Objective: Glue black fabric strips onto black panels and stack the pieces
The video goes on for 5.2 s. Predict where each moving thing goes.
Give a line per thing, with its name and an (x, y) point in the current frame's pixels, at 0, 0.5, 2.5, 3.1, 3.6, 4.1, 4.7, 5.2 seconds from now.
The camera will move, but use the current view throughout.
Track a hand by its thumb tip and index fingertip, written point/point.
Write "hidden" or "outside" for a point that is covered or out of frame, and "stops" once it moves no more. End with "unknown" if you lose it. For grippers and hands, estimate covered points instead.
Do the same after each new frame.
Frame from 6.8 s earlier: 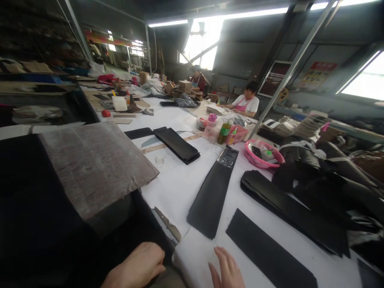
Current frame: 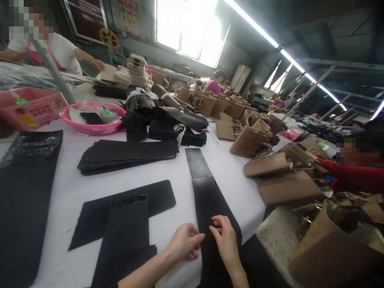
long black fabric strip: (211, 212) (215, 225) hidden (159, 214) (116, 242) (123, 231) (125, 227) (127, 224)
left hand: (203, 237)/(200, 239) (199, 262)/(200, 261) unknown
right hand: (214, 226)/(213, 222) (224, 232)/(223, 235) unknown

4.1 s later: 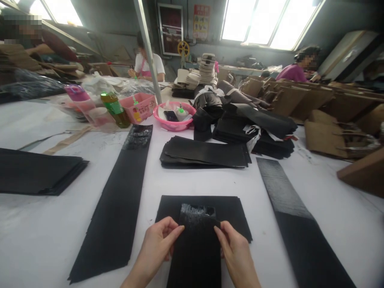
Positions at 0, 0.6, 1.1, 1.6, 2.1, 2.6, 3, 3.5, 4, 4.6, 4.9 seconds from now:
long black fabric strip: (197, 256) (196, 247) (197, 242) (197, 242) (197, 241) (198, 240) (198, 240) (197, 241) (198, 242) (200, 252) (201, 256)
left hand: (184, 225)/(177, 237) (184, 220)/(177, 232) (183, 217)/(176, 231) (182, 217)/(177, 232) (183, 217)/(177, 231) (185, 218)/(177, 232) (183, 219)/(176, 233) (183, 218)/(176, 233) (183, 218)/(177, 233) (180, 221)/(189, 207) (184, 223)/(195, 212)
right hand: (216, 227)/(220, 240) (215, 220)/(218, 233) (214, 218)/(218, 231) (213, 218)/(218, 231) (214, 218)/(218, 231) (216, 218)/(218, 231) (216, 218)/(218, 230) (216, 217)/(219, 231) (215, 217)/(219, 231) (215, 217)/(221, 226) (217, 215)/(222, 223)

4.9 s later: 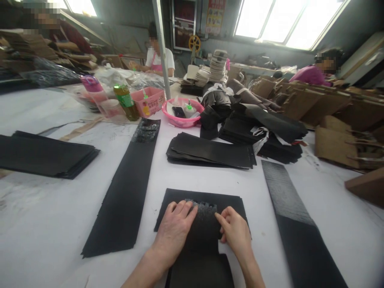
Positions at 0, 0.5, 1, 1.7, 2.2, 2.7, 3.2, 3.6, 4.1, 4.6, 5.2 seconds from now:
long black fabric strip: (201, 248) (198, 252) (197, 253) (198, 253) (197, 255) (198, 253) stops
left hand: (187, 216)/(198, 207) (187, 215)/(197, 209) (190, 208)/(195, 209) (189, 207)/(187, 208) (195, 209)/(200, 206) (195, 210)/(201, 207) (194, 209)/(201, 205) (195, 211)/(202, 205) (195, 212)/(204, 206) (198, 212)/(208, 206) (198, 212)/(211, 206)
right hand: (219, 212)/(223, 221) (210, 210)/(207, 203) (210, 207)/(206, 206) (210, 208)/(205, 206) (209, 208)/(204, 209) (209, 210)/(204, 210) (210, 208)/(204, 207) (210, 209)/(204, 208) (216, 212)/(209, 209) (216, 213)/(210, 208) (221, 213)/(215, 209)

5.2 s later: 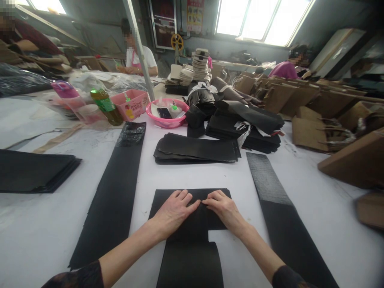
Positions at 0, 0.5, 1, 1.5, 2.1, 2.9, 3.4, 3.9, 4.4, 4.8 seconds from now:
long black fabric strip: (189, 243) (190, 242) (189, 244) (187, 245) (187, 241) (186, 236) (187, 240) (188, 237) (187, 244) (184, 251)
left hand: (188, 208)/(200, 200) (187, 208)/(201, 200) (188, 208)/(201, 201) (179, 201)/(184, 201) (174, 203)/(177, 202) (174, 202)/(178, 200) (174, 206)/(182, 198) (173, 206)/(181, 199) (169, 207)/(180, 199) (167, 205)/(176, 195)
right hand: (208, 205)/(203, 203) (210, 205)/(203, 202) (216, 200)/(209, 196) (193, 207)/(187, 201) (196, 207)/(183, 201) (196, 207)/(183, 199) (194, 206)/(185, 201) (207, 209)/(198, 203) (208, 204)/(206, 199) (196, 211)/(197, 208)

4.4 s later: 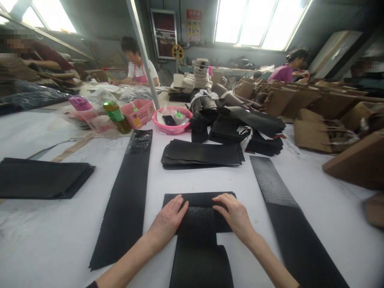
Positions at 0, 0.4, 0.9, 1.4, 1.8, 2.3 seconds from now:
long black fabric strip: (197, 246) (195, 252) (193, 260) (198, 281) outside outside
left hand: (178, 210)/(189, 203) (177, 208)/(185, 198) (191, 215)/(191, 215) (196, 239)/(193, 234) (192, 237)/(187, 243) (195, 243)/(190, 252)
right hand: (216, 207)/(213, 202) (204, 214)/(206, 211) (203, 228)/(205, 220) (210, 228)/(209, 236) (213, 253)/(210, 234) (221, 247)/(221, 258)

